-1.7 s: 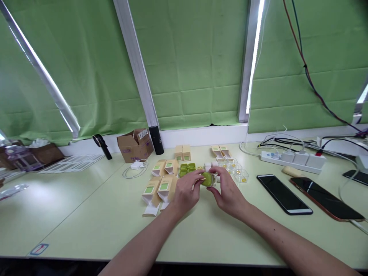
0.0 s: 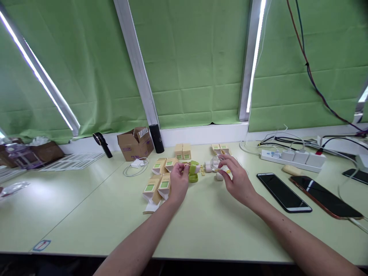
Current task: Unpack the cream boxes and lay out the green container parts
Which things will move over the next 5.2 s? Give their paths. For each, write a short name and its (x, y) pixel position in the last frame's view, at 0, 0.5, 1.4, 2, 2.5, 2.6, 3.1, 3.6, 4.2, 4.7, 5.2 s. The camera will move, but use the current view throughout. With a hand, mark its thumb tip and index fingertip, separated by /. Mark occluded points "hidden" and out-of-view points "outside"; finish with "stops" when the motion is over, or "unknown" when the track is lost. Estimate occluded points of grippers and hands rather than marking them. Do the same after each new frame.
green container shell: (192, 169) (193, 169) (193, 168) (192, 169) (200, 175) (201, 176) (206, 172) (212, 168) (202, 163) (200, 167) (198, 171)
clear plastic cover: (217, 163) (229, 161) (230, 174) hidden hidden hidden hidden hidden hidden hidden hidden
white rounded insert: (198, 169) (198, 169) (199, 169) (198, 170) (205, 175) (207, 175) (211, 172) (209, 168) (207, 164) (206, 168) (204, 171)
left hand: (190, 164)/(187, 168) (191, 164)/(187, 168) (191, 164)/(188, 168) (191, 165)/(188, 170) (198, 175)/(194, 178) (200, 177)/(196, 179) (198, 167)/(200, 178) (196, 165)/(193, 174) (200, 164)/(196, 156) (205, 169)/(206, 163) (204, 172)/(205, 166)
right hand: (221, 170)/(220, 169) (231, 160)/(232, 162) (237, 176)/(234, 180) (224, 172)/(225, 157) (212, 178)/(205, 168) (213, 179)/(204, 171) (211, 177)/(209, 169) (218, 167)/(215, 168) (204, 165)/(206, 162) (207, 171)/(203, 164) (208, 175)/(201, 165)

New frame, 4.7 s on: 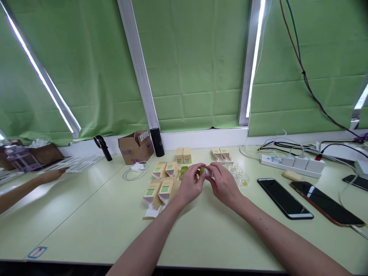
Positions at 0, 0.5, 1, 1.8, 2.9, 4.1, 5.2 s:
green container shell: (202, 172) (199, 176) (199, 178) (198, 178) (201, 175) (192, 170) (193, 170)
white rounded insert: (208, 172) (205, 176) (206, 176) (204, 177) (208, 173) (216, 167) (211, 179)
left hand: (207, 174)/(208, 168) (205, 177)/(206, 171) (204, 178)/(206, 172) (200, 177)/(205, 175) (205, 176)/(204, 170) (194, 169)/(191, 164) (194, 169)/(191, 164)
right hand: (209, 176)/(205, 169) (209, 180)/(203, 170) (208, 180)/(203, 172) (209, 180)/(200, 174) (209, 173)/(208, 171) (217, 171)/(216, 161) (217, 183)/(211, 180)

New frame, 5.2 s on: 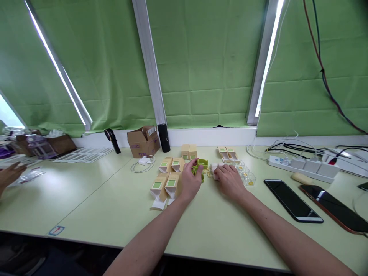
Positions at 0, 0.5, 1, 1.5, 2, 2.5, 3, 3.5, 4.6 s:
green container shell: (200, 166) (199, 165) (199, 165) (201, 166) (206, 169) (210, 170) stops
left hand: (201, 165)/(198, 159) (201, 164)/(197, 159) (201, 164)/(198, 159) (204, 167)/(200, 159) (210, 173)/(205, 164) (212, 172)/(211, 174) (209, 170)/(210, 170) (209, 172)/(210, 167) (208, 172)/(210, 172)
right hand: (223, 180)/(216, 176) (231, 178)/(227, 178) (229, 180)/(226, 176) (226, 175)/(223, 167) (212, 179)/(215, 164) (215, 177)/(217, 165) (215, 177)/(217, 165) (216, 176)/(215, 165) (214, 177)/(213, 166)

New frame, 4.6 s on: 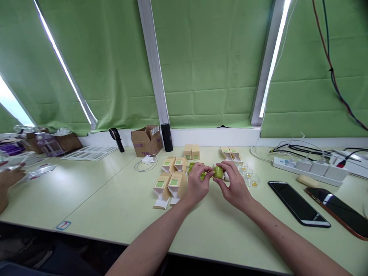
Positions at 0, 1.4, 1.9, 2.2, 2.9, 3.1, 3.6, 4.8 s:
green container shell: (214, 172) (213, 172) (211, 170) (212, 173) (213, 175) (213, 174) (213, 173) (204, 165)
left hand: (211, 172)/(213, 172) (218, 178)/(216, 165) (217, 176)/(214, 165) (220, 180)/(218, 168) (221, 181)/(220, 169) (220, 179)/(219, 167) (220, 178)/(219, 167) (207, 168)/(204, 158)
right hand: (218, 177)/(216, 166) (225, 178)/(216, 164) (223, 175)/(219, 165) (223, 174)/(217, 173) (224, 173)/(221, 177) (224, 173)/(222, 178) (223, 173)/(222, 178) (223, 172)/(220, 174)

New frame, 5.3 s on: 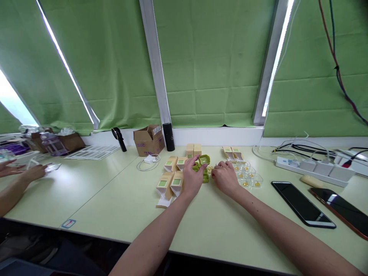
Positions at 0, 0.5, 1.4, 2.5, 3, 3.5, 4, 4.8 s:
green container shell: (202, 162) (201, 161) (202, 160) (201, 155) (195, 175) stops
left hand: (206, 163)/(201, 155) (205, 163)/(200, 155) (199, 156)/(202, 162) (201, 156)/(200, 161) (193, 172)/(195, 176) (194, 180)/(194, 183) stops
right hand: (217, 174)/(215, 179) (213, 174)/(212, 176) (214, 193)/(216, 193) (214, 194)/(210, 187) (214, 193)/(207, 185) (211, 193)/(205, 184) (211, 192)/(205, 183) (212, 192)/(208, 191)

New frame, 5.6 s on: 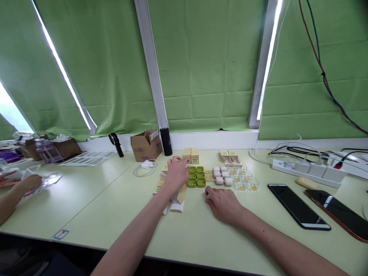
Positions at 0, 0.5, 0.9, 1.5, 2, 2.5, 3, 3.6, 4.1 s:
cream box with green label: (195, 157) (195, 157) (195, 157) (198, 158) (199, 158) (208, 159) (214, 190) stops
left hand: (188, 167)/(189, 163) (192, 161)/(192, 152) (194, 162)/(195, 157) (195, 161)/(197, 156) (195, 161)/(198, 154) (203, 161)/(204, 155) (208, 195)/(211, 188) (210, 197)/(211, 187) (209, 197)/(210, 184)
right hand: (210, 199)/(209, 196) (209, 199)/(209, 198) (209, 199)/(210, 198) (208, 198)/(209, 196) (209, 197)/(210, 196) (222, 177)/(222, 174) (234, 184)/(231, 187) (231, 185)/(228, 180) (231, 163)/(222, 167)

